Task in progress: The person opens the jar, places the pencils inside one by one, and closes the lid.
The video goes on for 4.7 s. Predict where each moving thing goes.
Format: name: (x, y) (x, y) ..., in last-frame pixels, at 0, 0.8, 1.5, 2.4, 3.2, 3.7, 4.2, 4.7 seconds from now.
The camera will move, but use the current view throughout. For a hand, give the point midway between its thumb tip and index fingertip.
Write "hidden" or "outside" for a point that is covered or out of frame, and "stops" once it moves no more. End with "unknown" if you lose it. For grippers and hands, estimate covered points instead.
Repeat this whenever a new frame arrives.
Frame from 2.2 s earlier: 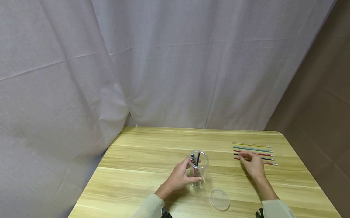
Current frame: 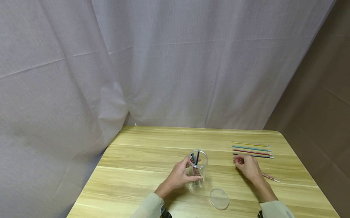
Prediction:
red pencil with eraser: (264, 175) (248, 166) (233, 157) (231, 158) (227, 150) (221, 144) (215, 141) (209, 143)
right hand: (239, 160) (235, 157) (233, 152) (232, 145) (234, 136) (231, 129) (223, 126) (217, 127)

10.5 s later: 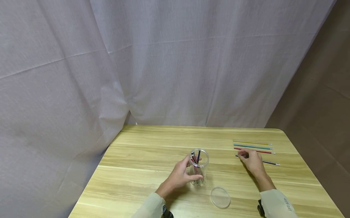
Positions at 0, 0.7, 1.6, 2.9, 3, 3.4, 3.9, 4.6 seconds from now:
dark blue pencil with eraser: (263, 162) (262, 168) (236, 156) hidden hidden hidden (211, 148) (198, 153)
right hand: (243, 154) (240, 155) (236, 150) (234, 138) (234, 136) (232, 130) (224, 127) (210, 135)

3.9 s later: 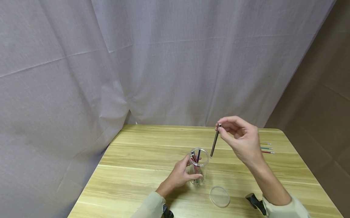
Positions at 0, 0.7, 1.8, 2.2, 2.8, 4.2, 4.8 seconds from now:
dark blue pencil with eraser: (215, 141) (205, 148) (197, 163) hidden hidden hidden hidden
right hand: (224, 126) (210, 134) (199, 153) (203, 147) (227, 138) (245, 148) (241, 152)

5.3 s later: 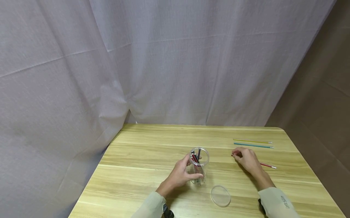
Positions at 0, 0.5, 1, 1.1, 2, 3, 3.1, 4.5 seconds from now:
red pencil with eraser: (260, 163) (260, 167) (234, 156) (234, 156) (226, 150) (221, 145) (218, 143) (198, 151)
right hand: (238, 154) (236, 153) (235, 153) (234, 153) (233, 150) (233, 135) (231, 133) (203, 144)

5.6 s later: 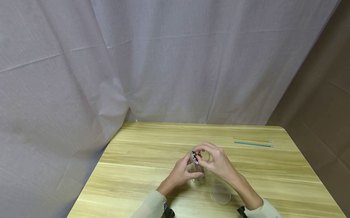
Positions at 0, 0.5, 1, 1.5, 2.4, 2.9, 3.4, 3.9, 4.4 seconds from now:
teal pencil with eraser: (254, 144) (254, 144) (254, 144) (254, 144) (254, 144) (254, 144) (254, 144) (265, 144) (262, 143)
right hand: (201, 153) (208, 148) (227, 137) (242, 137) (246, 144) (246, 143) (244, 143) (242, 142) (240, 143)

